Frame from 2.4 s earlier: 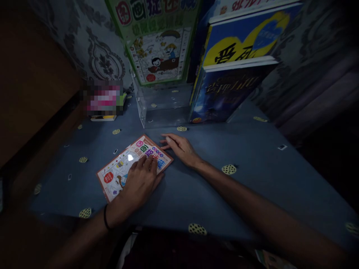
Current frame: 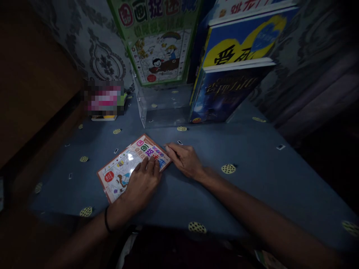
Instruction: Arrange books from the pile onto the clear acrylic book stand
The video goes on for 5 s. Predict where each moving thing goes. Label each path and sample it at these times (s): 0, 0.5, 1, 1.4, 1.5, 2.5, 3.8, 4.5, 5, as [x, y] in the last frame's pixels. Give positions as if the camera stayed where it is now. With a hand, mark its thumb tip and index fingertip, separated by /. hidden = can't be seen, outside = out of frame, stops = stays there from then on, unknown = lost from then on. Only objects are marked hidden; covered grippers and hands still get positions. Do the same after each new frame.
orange-bordered picture book: [135, 170] [133, 169] [134, 166] [133, 160] [135, 156] [134, 158] [129, 157] [129, 160] [136, 160]
left hand: [157, 172]/[158, 162] [154, 171]/[156, 160] [129, 198]/[137, 185] [127, 193]/[137, 178] [131, 185]/[139, 172] [126, 197]/[136, 182] [139, 184]/[140, 187] [114, 170]/[119, 164] [117, 160]/[121, 159]
right hand: [166, 148]/[160, 150] [165, 149]/[158, 148] [165, 150]/[161, 152] [164, 151]/[157, 148] [162, 153]/[154, 149] [142, 188]/[132, 185] [145, 178]/[134, 174] [142, 191]/[128, 192] [127, 156]/[120, 150]

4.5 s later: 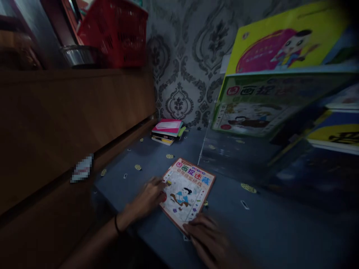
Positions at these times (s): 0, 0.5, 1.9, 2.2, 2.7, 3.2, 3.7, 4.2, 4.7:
orange-bordered picture book: [185, 192] [186, 194] [182, 192] [182, 190] [183, 192] [201, 213] [210, 224] [209, 226] [209, 227]
left hand: [164, 192]/[169, 189] [168, 183]/[170, 184] [181, 170]/[183, 163] [180, 165]/[181, 158] [180, 173]/[179, 165] [194, 186]/[190, 179] [211, 197]/[217, 192] [212, 198]/[217, 191] [212, 198]/[215, 189]
right hand: [196, 238]/[181, 228] [177, 185]/[172, 175] [185, 228]/[190, 199] [185, 229]/[190, 199] [195, 217]/[202, 192] [221, 211]/[219, 207] [231, 220]/[228, 217] [218, 206]/[209, 192] [230, 204]/[228, 191]

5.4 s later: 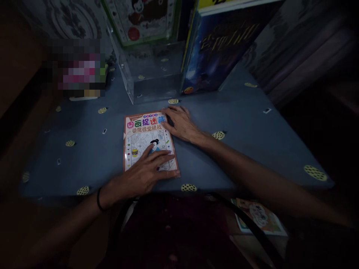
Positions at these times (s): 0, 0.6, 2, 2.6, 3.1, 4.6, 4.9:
orange-bordered picture book: [150, 143] [149, 145] [144, 147] [145, 145] [147, 140] outside outside
left hand: [157, 171]/[180, 173] [154, 165]/[167, 159] [133, 149]/[138, 139] [131, 150]/[129, 136] [128, 140]/[130, 133] [83, 39]/[89, 36] outside
right hand: [162, 122]/[160, 112] [163, 123]/[159, 114] [143, 170]/[136, 156] [150, 157]/[147, 142] [155, 152]/[154, 135] [176, 19]/[172, 35] outside

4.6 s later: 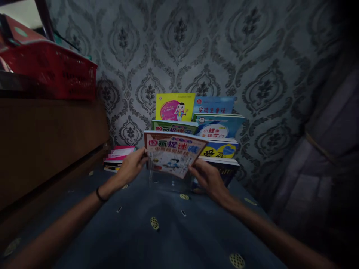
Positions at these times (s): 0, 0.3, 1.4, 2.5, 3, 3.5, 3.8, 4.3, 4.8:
orange-bordered picture book: [172, 155] [176, 120] [173, 136] [172, 135] [172, 135] [174, 134] [173, 134] [174, 137] [174, 137]
pink picture book: [120, 154] [120, 154] [120, 154] [120, 154] [120, 154] [121, 153] [120, 155] [118, 171] [122, 205]
left hand: [146, 158]/[148, 157] [150, 127]/[155, 126] [154, 140]/[156, 139] [157, 135]/[155, 134] [136, 143]/[136, 141] [126, 164]/[126, 158] [120, 164]/[124, 161] [124, 183]/[129, 179] [125, 228]/[135, 220]
right hand: [189, 167]/[187, 169] [192, 130]/[186, 127] [190, 134]/[186, 128] [180, 146]/[177, 136] [167, 148]/[164, 139] [168, 149]/[164, 141] [167, 151]/[162, 143] [140, 183]/[138, 182] [141, 193]/[144, 187]

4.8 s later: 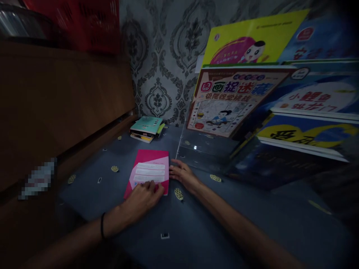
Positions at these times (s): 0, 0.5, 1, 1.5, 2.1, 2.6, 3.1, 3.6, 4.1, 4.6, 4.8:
pink picture book: [149, 173] [149, 196] [151, 204] [153, 204] [155, 204] [152, 205] [152, 206] [153, 208] [152, 207] [147, 208] [147, 209]
left hand: [151, 193]/[160, 188] [128, 232]/[142, 226] [112, 213]/[136, 202] [130, 196]/[137, 194] [153, 193]/[166, 183] [124, 191]/[135, 180] [124, 192]/[135, 180] [144, 218]/[151, 205] [139, 234]/[148, 222] [122, 188]/[133, 181] [123, 187]/[133, 181]
right hand: [168, 166]/[171, 160] [174, 177]/[174, 170] [175, 202]/[169, 198] [168, 194]/[167, 179] [172, 194]/[169, 179] [171, 194]/[169, 180] [182, 244]/[174, 223] [184, 240]/[173, 225] [184, 243]/[173, 226] [124, 204]/[117, 198] [116, 220]/[105, 216]

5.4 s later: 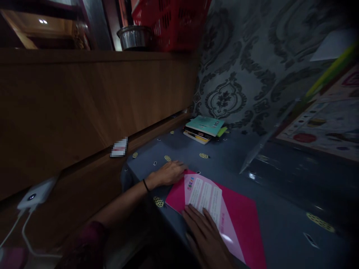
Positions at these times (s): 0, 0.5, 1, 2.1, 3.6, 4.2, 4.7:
pink picture book: [213, 211] [218, 215] [251, 205] [232, 235] [231, 230] [236, 232] [238, 238]
left hand: [184, 173]/[186, 173] [190, 181]/[194, 184] [210, 150]/[225, 172] [216, 193]/[224, 186] [255, 215]/[268, 216] outside [239, 268]/outside
right hand: [191, 233]/[178, 212] [194, 238]/[193, 212] [282, 249]/[262, 232] [224, 204]/[211, 185] [280, 221]/[264, 203] [272, 220]/[262, 203] [272, 223]/[260, 207]

